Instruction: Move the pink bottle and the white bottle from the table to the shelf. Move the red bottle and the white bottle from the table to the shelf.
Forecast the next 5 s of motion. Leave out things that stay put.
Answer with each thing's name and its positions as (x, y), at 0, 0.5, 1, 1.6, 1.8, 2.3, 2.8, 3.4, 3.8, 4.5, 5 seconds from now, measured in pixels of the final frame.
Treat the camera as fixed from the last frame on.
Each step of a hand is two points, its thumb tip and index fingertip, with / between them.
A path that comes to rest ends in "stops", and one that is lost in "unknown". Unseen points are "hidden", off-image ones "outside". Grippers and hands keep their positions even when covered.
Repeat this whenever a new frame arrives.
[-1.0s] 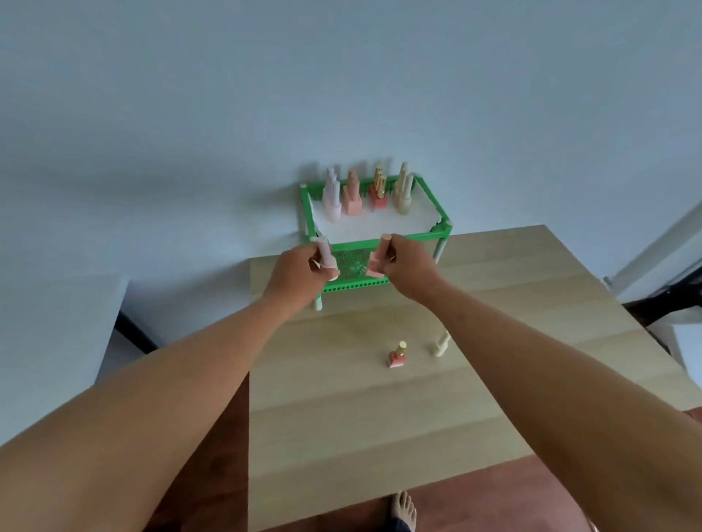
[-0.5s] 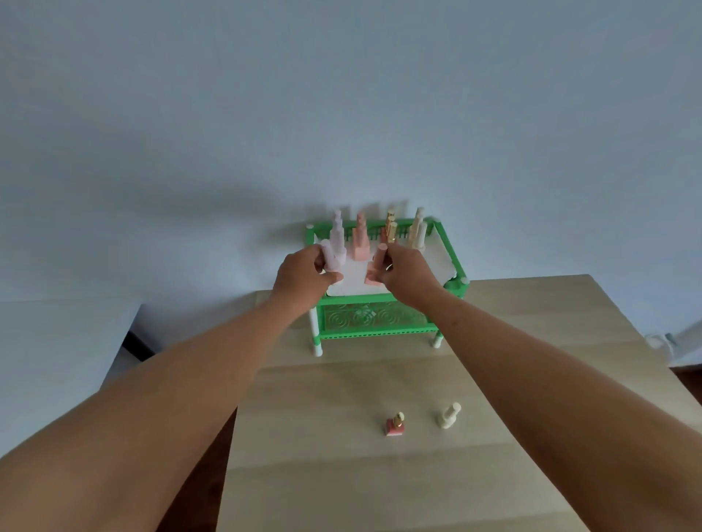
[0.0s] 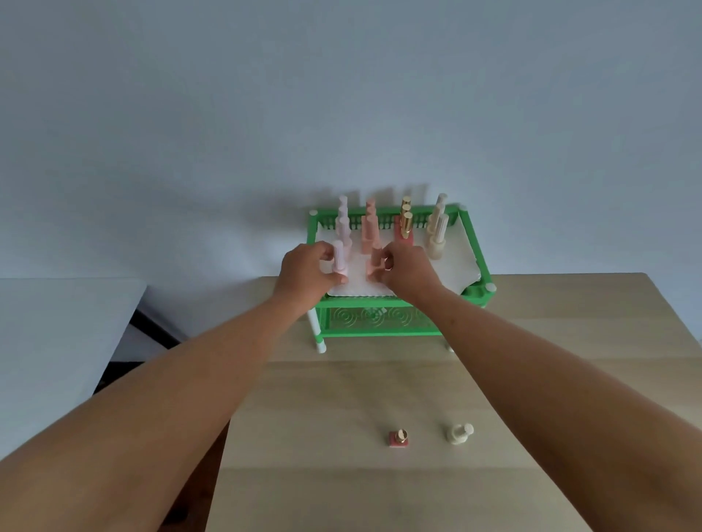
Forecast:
square pink nail polish bottle: (374, 267) (372, 249) (370, 246) (368, 240) stops
red nail polish bottle with gold cap: (399, 438) (399, 438) (399, 438) (399, 438) (399, 438) (399, 437) (396, 423) (419, 329) (409, 267) (403, 260) (403, 245)
cream-white nail polish bottle: (460, 433) (460, 433) (460, 433) (460, 433) (460, 433) (461, 432) (462, 425) (481, 329) (466, 265) (442, 263) (438, 248)
left hand: (348, 280)/(337, 259) (349, 270)/(334, 263) (347, 269)/(332, 261) (353, 287)/(349, 289) (381, 343)/(385, 342) (405, 457)/(403, 425) (405, 438)/(398, 433) (430, 350)/(428, 340) (419, 284)/(415, 275) (416, 278)/(397, 280) (398, 263)/(394, 273)
right hand: (372, 276)/(379, 264) (370, 261)/(384, 265) (371, 252)/(384, 267) (428, 291)/(429, 285) (445, 338)/(445, 327) (465, 437)/(467, 408) (452, 437)/(458, 430) (471, 340)/(478, 346) (458, 282)/(469, 269) (437, 276)/(454, 271) (441, 260)/(452, 266)

